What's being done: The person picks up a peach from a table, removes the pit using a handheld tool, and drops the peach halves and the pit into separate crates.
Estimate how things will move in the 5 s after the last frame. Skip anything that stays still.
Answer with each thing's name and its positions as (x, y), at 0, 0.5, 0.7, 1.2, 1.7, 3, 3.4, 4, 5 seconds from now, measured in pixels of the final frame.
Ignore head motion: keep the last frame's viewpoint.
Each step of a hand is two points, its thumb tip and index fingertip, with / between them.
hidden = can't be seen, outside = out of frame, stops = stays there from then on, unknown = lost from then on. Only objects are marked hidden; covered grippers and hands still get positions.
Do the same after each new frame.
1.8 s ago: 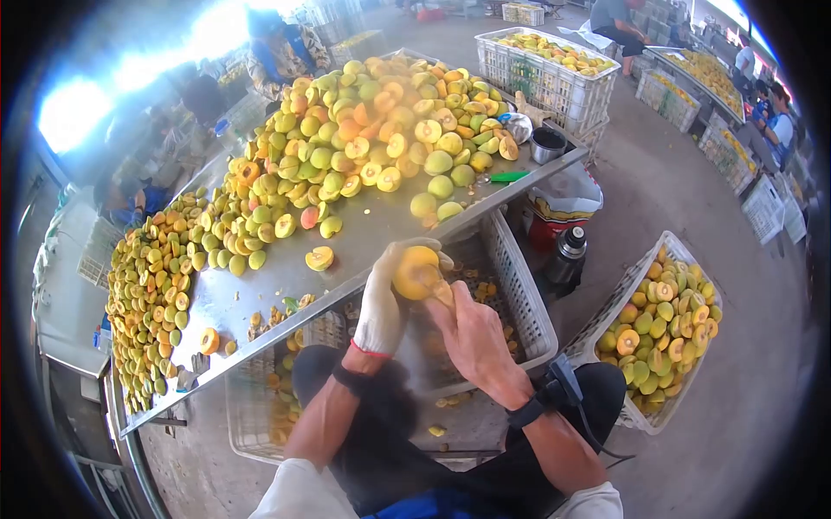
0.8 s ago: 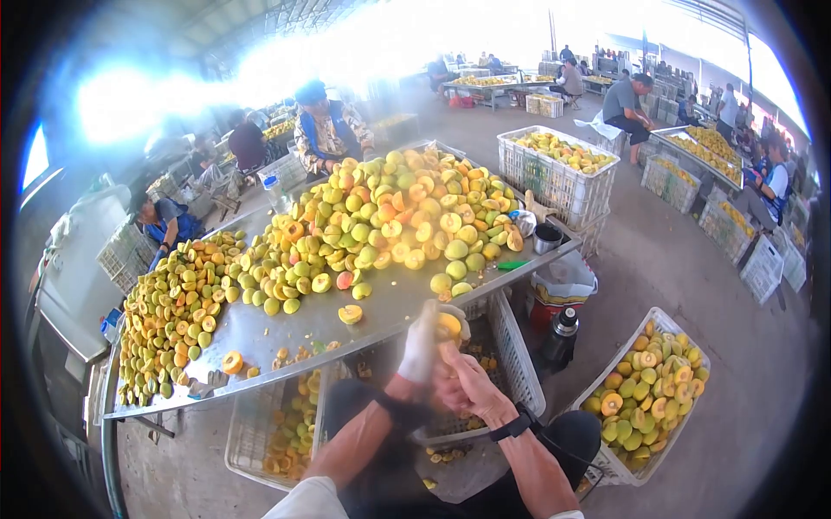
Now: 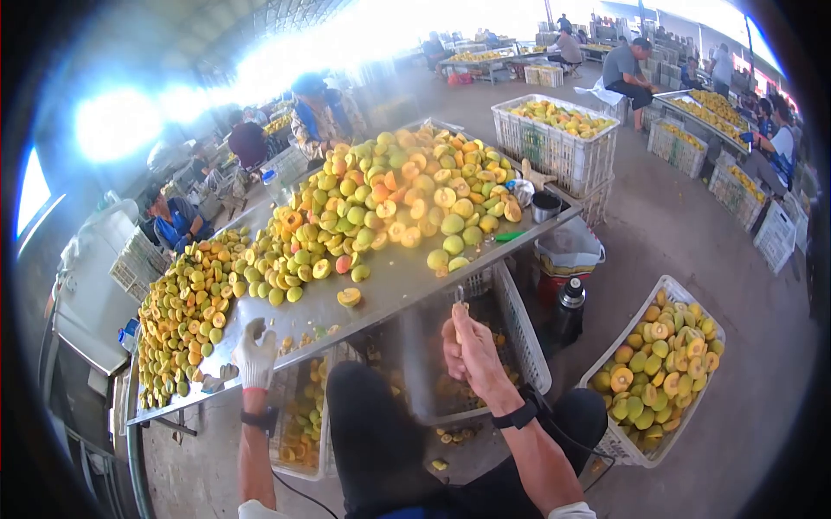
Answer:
wooden-handled pitting tool: (460, 302) (467, 297) (479, 286) (469, 291) (438, 318) (435, 321) (443, 322) (443, 329) (438, 340)
yellow peach half: hidden hidden hidden (420, 243) (420, 302) (432, 304) (436, 305) (434, 311) (437, 322)
left hand: (270, 330)/(264, 319) (389, 260)/(388, 256) (409, 237)/(406, 232) (425, 251)/(416, 239) (398, 274)/(430, 284) (412, 288)/(439, 291) (417, 292)/(442, 293) (421, 290)/(446, 299) (430, 292)/(455, 317)
right hand: (460, 309)/(448, 339) (467, 300)/(456, 332) (479, 289)/(467, 319) (464, 300)/(460, 323) (430, 325)/(442, 330) (433, 330)/(438, 340) (434, 336)/(447, 355) (433, 335)/(443, 354) (435, 341)/(440, 370)

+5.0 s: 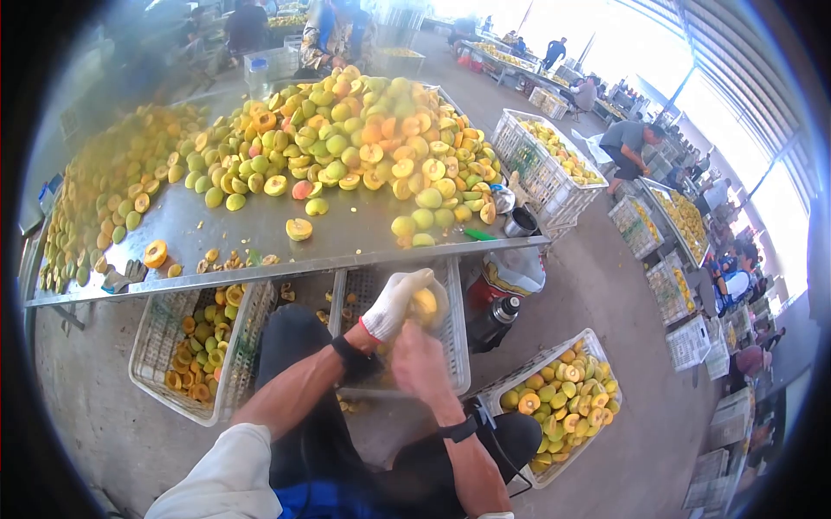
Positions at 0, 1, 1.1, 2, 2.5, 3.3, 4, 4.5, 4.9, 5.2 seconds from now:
wooden-handled pitting tool: (413, 322) (418, 323) (421, 323) (439, 300) (411, 301) (401, 322) (399, 320) (408, 374) (412, 373) (401, 333)
yellow-green peach half: (404, 227) (404, 227) (404, 227) (414, 241) (402, 283) (407, 307) (248, 262) hidden hidden hidden
left hand: (428, 272)/(441, 305) (289, 228)/(284, 222) (354, 222)/(346, 216) (417, 244)/(423, 231) (394, 251)/(421, 263) (414, 280)/(422, 306) (246, 234)/(263, 240) (311, 233)/(306, 234) (359, 199)/(349, 196) (381, 144)/(375, 138)
right hand: (411, 322)/(404, 354) (413, 329)/(424, 338) (416, 329)/(428, 338) (433, 311)/(437, 319) (406, 305)/(407, 310) (398, 326)/(397, 359) (390, 329)/(402, 338) (401, 381)/(409, 378) (408, 382)/(415, 379) (400, 346)/(411, 338)

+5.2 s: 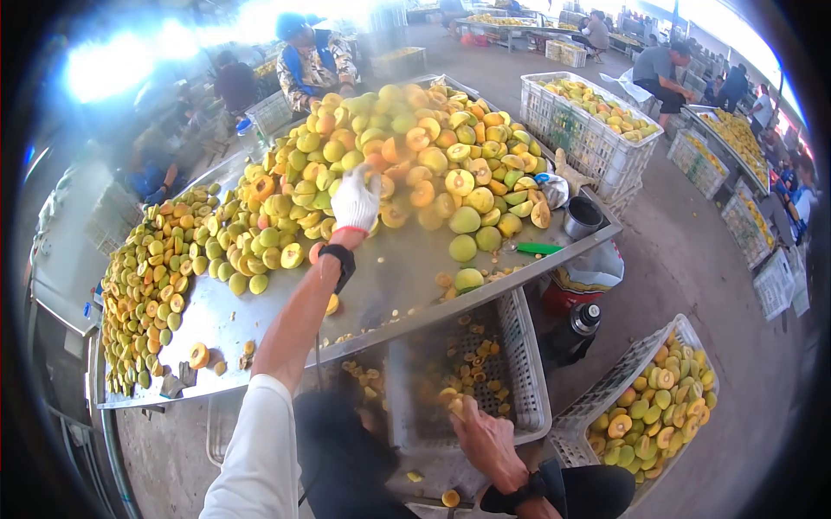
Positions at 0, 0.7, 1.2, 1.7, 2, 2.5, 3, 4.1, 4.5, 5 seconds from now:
wooden-handled pitting tool: (456, 405) (471, 423) (474, 402) (500, 392) (464, 397) (460, 400) (438, 424) (479, 399) (458, 396) (461, 398)
orange peach half: hidden (389, 195) (416, 331) (416, 371) (423, 381) (437, 399) (443, 403) hidden hidden hidden
yellow peach half: hidden hidden hidden (370, 318) (370, 318) (370, 318) (370, 318) (395, 298) (403, 371) (431, 427)
left hand: (380, 180)/(372, 174) (385, 196)/(383, 182) (422, 337)/(428, 310) (393, 354)/(427, 351) (399, 361)/(436, 359) (415, 377)/(456, 379) (420, 363)/(461, 384) (402, 299)/(391, 280) (387, 327)/(413, 307) (407, 365)/(452, 358)
right hand: (456, 420)/(468, 408) (471, 439)/(482, 425) (469, 419)/(477, 406) (494, 407)/(504, 401) (462, 414)/(470, 402) (446, 412)/(464, 408) (439, 421)/(445, 453) (480, 407)/(461, 438) (451, 412)/(445, 427) (451, 415)/(458, 411)

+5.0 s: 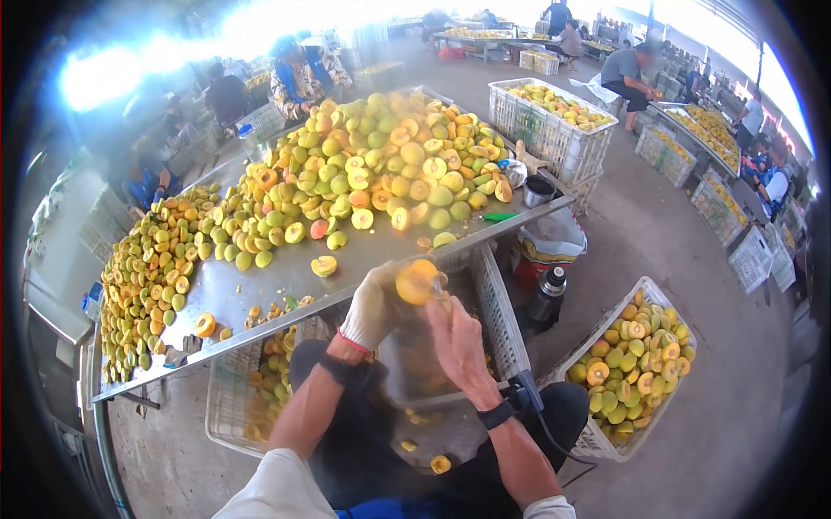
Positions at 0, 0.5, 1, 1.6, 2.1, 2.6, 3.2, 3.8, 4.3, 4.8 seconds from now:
wooden-handled pitting tool: (440, 296) (431, 303) (429, 323) (428, 319) (420, 336) (435, 310) (437, 307) (442, 300) (450, 293) (443, 303)
yellow peach half: (417, 282) (405, 288) (406, 307) (412, 297) (423, 313) (350, 299) hidden hidden hidden hidden
yellow peach half: (362, 218) (362, 218) (362, 218) (362, 218) (362, 218) (362, 218) (362, 218) (366, 217) (404, 232) (419, 286)
left hand: (398, 261)/(430, 259) (390, 261)/(425, 272) (399, 276)/(425, 305) (398, 277)/(428, 282) (415, 276)/(443, 302) (355, 263)/(362, 263) (244, 327)/(237, 320) (370, 221)/(360, 211) (405, 231)/(400, 223) (413, 268)/(434, 270)
right hand: (433, 306)/(439, 313) (421, 311)/(438, 310) (421, 332)/(435, 324) (417, 326)/(420, 331) (415, 332)/(428, 364) (436, 314)/(428, 353) (433, 312)/(431, 345) (438, 309)/(435, 333) (443, 306)/(446, 315) (431, 312)/(442, 314)

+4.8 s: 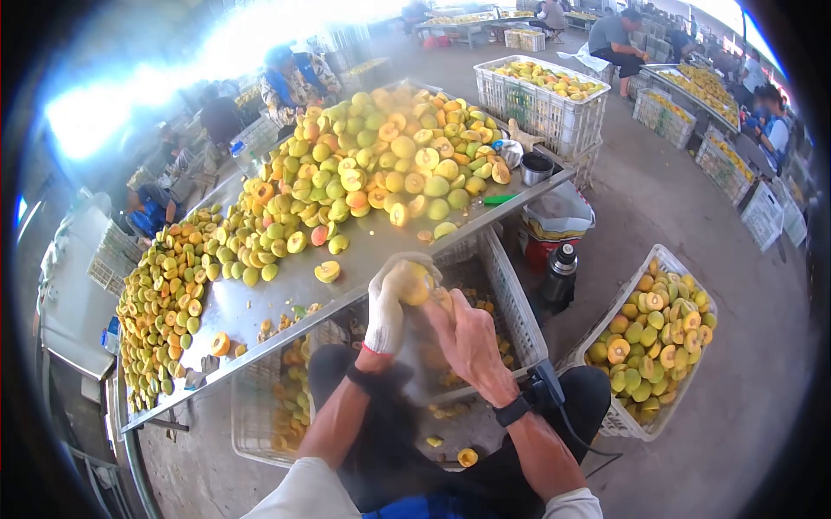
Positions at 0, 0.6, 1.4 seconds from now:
wooden-handled pitting tool: (441, 297) (417, 314) (441, 294)
yellow peach half: (413, 283) (399, 290) (278, 338)
left hand: (404, 265)/(427, 264) (383, 261)/(414, 276) (272, 315)/(283, 322)
right hand: (429, 308)/(442, 309) (408, 326)/(421, 324) (443, 303)/(439, 342)

